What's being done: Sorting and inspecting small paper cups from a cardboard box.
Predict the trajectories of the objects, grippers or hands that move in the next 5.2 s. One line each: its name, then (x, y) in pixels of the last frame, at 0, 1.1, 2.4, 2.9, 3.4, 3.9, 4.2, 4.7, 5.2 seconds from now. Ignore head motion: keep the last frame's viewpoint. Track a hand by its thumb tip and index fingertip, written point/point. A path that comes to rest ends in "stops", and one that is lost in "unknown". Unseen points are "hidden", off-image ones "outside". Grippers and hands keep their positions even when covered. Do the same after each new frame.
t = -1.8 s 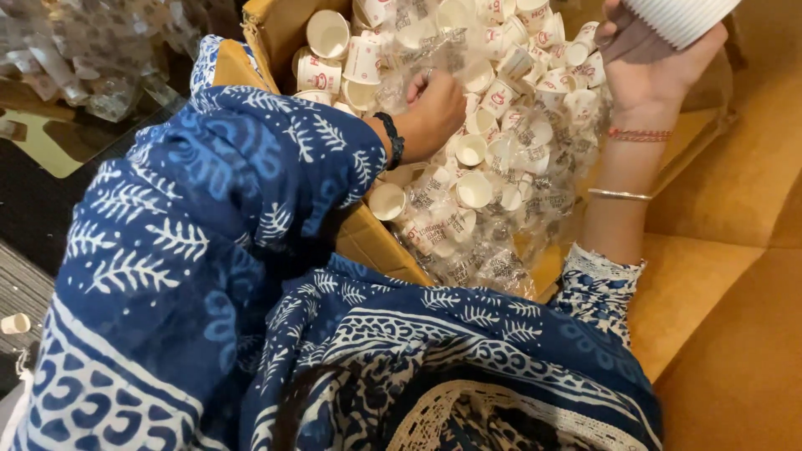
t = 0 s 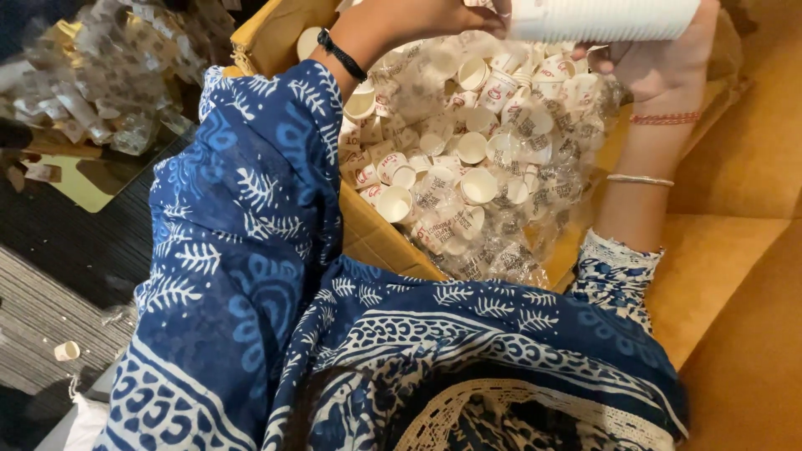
tall stack of paper cups: (601, 18) (473, 64) outside hidden hidden hidden hidden hidden hidden
clear plastic sleeve: (482, 31) (480, 58) outside hidden hidden hidden hidden hidden hidden
tall stack of paper cups: hidden hidden hidden hidden hidden (382, 95) (392, 105) (392, 120) (385, 96)
left hand: (504, 33)/(508, 21) (492, 28)/outside outside unknown
right hand: outside/(612, 6) (496, 37)/(503, 28) (531, 0)/outside (432, 101)/(434, 37) (427, 46)/(433, 4) (412, 98)/(406, 95) (409, 85)/(393, 72) (426, 93)/(416, 99) (417, 93)/(418, 83)

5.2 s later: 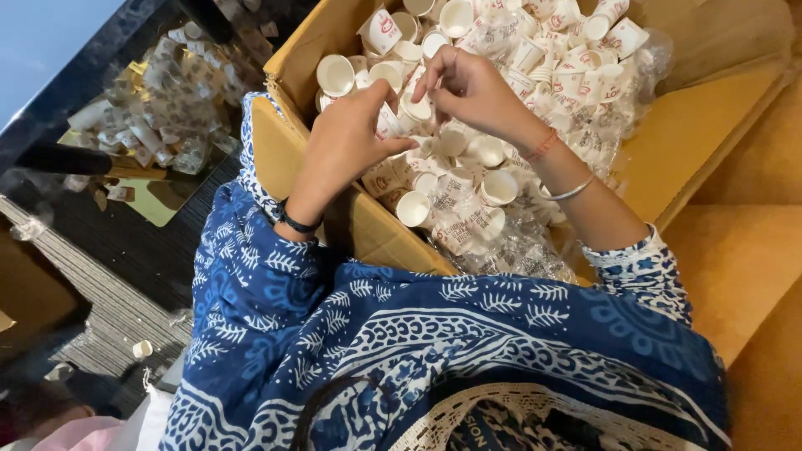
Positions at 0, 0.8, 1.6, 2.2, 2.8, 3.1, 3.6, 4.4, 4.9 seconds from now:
tall stack of paper cups: (391, 119) (378, 106) (396, 106) (380, 108) (389, 116) (387, 115) (396, 125) (394, 120) (397, 131)
left hand: (414, 147)/(387, 105) (410, 121)/(377, 81) (417, 132)/(394, 63) (409, 122)/(377, 70) (410, 138)/(387, 103) (410, 131)/(382, 100) (413, 148)/(402, 86) (419, 141)/(396, 96) (422, 149)/(395, 116)
right hand: (423, 112)/(424, 102) (413, 113)/(421, 85) (439, 101)/(431, 103) (440, 66)/(437, 58) (410, 105)/(396, 110) (416, 156)/(417, 152) (438, 83)/(431, 81) (432, 103)/(430, 88) (441, 109)/(439, 82)

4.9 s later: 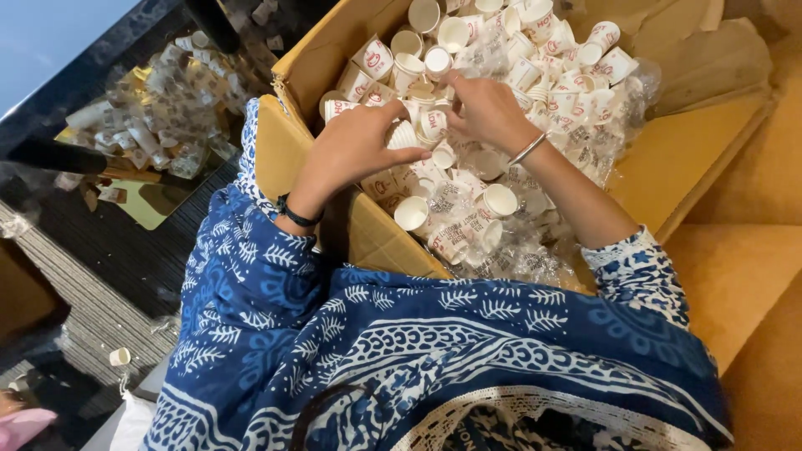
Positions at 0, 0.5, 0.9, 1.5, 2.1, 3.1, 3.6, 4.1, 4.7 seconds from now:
tall stack of paper cups: (401, 137) (395, 123) (396, 117) (421, 123) (432, 124) (456, 163) (458, 161) (458, 147) (459, 141)
bunch of clear plastic wrappers: (514, 247) (514, 247) (514, 247) (514, 247) (549, 213) (541, 232) (642, 178) (644, 129) (679, 84)
left hand: (425, 155)/(399, 121) (418, 138)/(396, 91) (429, 133)/(403, 64) (440, 138)/(431, 90) (452, 131)/(440, 91) (469, 172)/(463, 136) (475, 171)/(467, 133) (465, 157)/(462, 114) (469, 147)/(472, 113)
right hand: (443, 116)/(443, 90) (422, 118)/(432, 92) (449, 87)/(441, 92) unknown

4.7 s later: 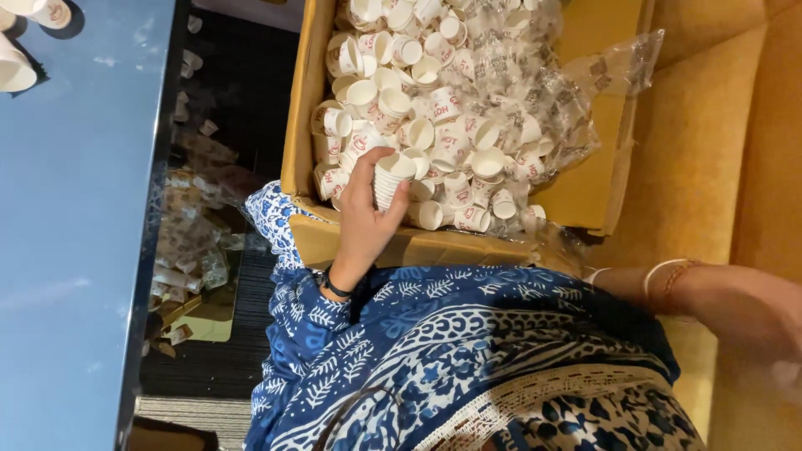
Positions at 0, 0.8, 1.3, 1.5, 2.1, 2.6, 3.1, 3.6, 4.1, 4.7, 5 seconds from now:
tall stack of paper cups: (392, 180) (411, 188) (414, 193) (420, 202) (410, 195) (411, 196) (411, 188) (396, 158) (383, 112) (378, 112) (361, 101)
nested paper cups marked HOT: hidden (449, 134) (476, 167) (462, 182) (481, 164) (499, 153) (427, 172) hidden hidden hidden hidden
few nested paper cups: hidden hidden hidden hidden hidden hidden hidden (468, 101) (398, 93) hidden hidden
left hand: (404, 180)/(389, 152) (427, 189)/(410, 154) (437, 205)/(403, 145) (437, 216)/(428, 163) (423, 206)/(410, 162) (426, 213)/(416, 158) (421, 208)/(409, 156) (413, 178)/(386, 112) (405, 143)/(383, 67) (381, 137)/(380, 72) (372, 128)/(355, 62)
right hand: (658, 124)/(665, 110) (469, 133)/(453, 117) (478, 157)/(482, 148) (462, 172)/(462, 163) (476, 160)/(481, 147) (487, 142)/(501, 128) (437, 183)/(432, 160) (482, 116)/(480, 110) (422, 107)/(416, 105) (413, 131)/(410, 111) (438, 142)/(419, 130)

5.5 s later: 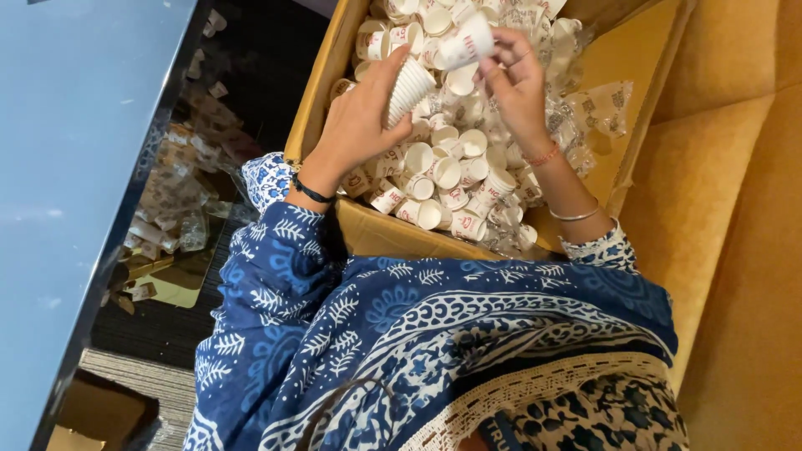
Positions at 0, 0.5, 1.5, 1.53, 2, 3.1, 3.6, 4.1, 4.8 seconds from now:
tall stack of paper cups: (409, 90) (426, 143) (585, 33) (582, 34) (576, 30) (501, 69) (495, 68) (470, 96) (493, 69)
clear plastic sleeve: hidden hidden (399, 58) (393, 55) (388, 48) (429, 12) (433, 32) (435, 75) (480, 56)
small white paper cup: (465, 43) (451, 144) hidden hidden hidden hidden hidden hidden hidden
left hand: (409, 120)/(407, 46) (430, 162)/(433, 71) (395, 33)/(377, 29) (387, 35)/(367, 26) (398, 93)/(399, 90) (425, 5)/outside (451, 39)/(442, 39) (457, 47)/(453, 45) (487, 89)/(486, 85)
right hand: (476, 66)/(475, 44) (438, 136)/(413, 125) (639, 64)/(593, 3) (636, 61)/outside (624, 42)/(571, 11) (560, 60)/(499, 36) (527, 72)/(501, 38) (487, 97)/(472, 61) (499, 82)/(515, 46)

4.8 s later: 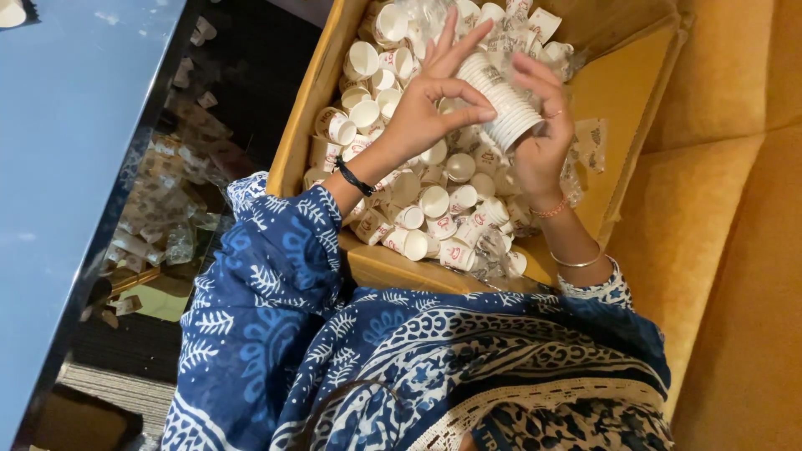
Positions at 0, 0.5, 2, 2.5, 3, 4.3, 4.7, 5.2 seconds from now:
tall stack of paper cups: (494, 100) (454, 104) (466, 106) (54, 203) outside hidden hidden hidden
clear plastic sleeve: (482, 88) (466, 112) (471, 102) (54, 203) outside hidden hidden hidden
short stack of paper cups: hidden hidden hidden hidden hidden (422, 186) (403, 179) (404, 185)
left hand: (488, 118)/(487, 114) (514, 184)/(510, 181) (467, 134)/(465, 98) (10, 258)/outside outside (431, 208)/(417, 162) (419, 201)/(401, 159) (417, 208)/(403, 148)
right hand: (499, 112)/(516, 81) (499, 102)/(539, 61) (489, 103)/(494, 72) (465, 163)/(465, 157) (455, 188)/(446, 179) (444, 170)/(412, 136) (422, 169)/(402, 129) (436, 160)/(429, 148)

